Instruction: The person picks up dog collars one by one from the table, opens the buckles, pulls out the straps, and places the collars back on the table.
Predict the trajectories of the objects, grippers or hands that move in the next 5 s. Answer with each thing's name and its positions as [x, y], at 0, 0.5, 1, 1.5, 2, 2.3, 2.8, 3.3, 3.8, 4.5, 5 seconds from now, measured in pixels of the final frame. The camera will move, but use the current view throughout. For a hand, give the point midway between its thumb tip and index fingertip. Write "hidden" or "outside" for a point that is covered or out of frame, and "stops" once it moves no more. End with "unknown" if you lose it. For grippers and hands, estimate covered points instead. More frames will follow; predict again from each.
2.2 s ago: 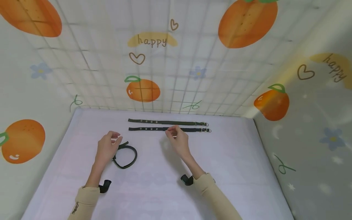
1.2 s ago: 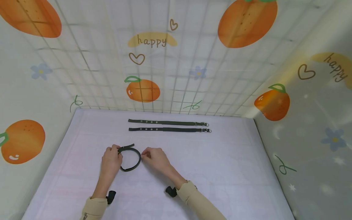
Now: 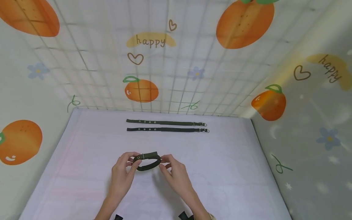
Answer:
dark green dog collar: [147, 161] [157, 175] [166, 185] [171, 186] stops
left hand: [153, 156] [164, 170] [173, 178] [176, 179] [174, 174] [179, 179] [169, 173] [178, 179] [182, 180] [185, 182] [182, 180]
right hand: [172, 159] [174, 169] [174, 179] [179, 180] [181, 177] [180, 181] [182, 180] [183, 180] [185, 181] [186, 181] [183, 179]

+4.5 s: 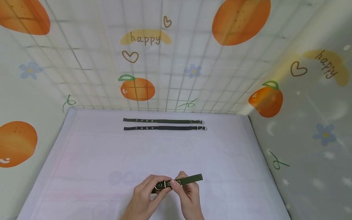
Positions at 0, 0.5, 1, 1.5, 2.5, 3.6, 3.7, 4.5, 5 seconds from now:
dark green dog collar: [170, 184] [168, 184] [164, 185] [166, 188] [170, 186] [170, 188] [168, 188] [167, 191] [166, 196]
left hand: [182, 181] [179, 179] [175, 177] [177, 180] [172, 178] [173, 183] [171, 182] [174, 184] [164, 174]
right hand: [183, 180] [180, 178] [177, 180] [175, 181] [182, 180] [187, 182] [190, 179] [188, 182] [199, 171]

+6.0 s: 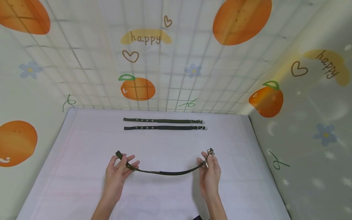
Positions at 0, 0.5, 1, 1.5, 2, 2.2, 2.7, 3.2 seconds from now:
dark green dog collar: [166, 173] [166, 154] [164, 147] [165, 142] [166, 138] stops
left hand: [139, 153] [138, 147] [138, 140] [140, 137] [141, 132] stops
right hand: [218, 151] [220, 145] [217, 141] [216, 135] [215, 133] stops

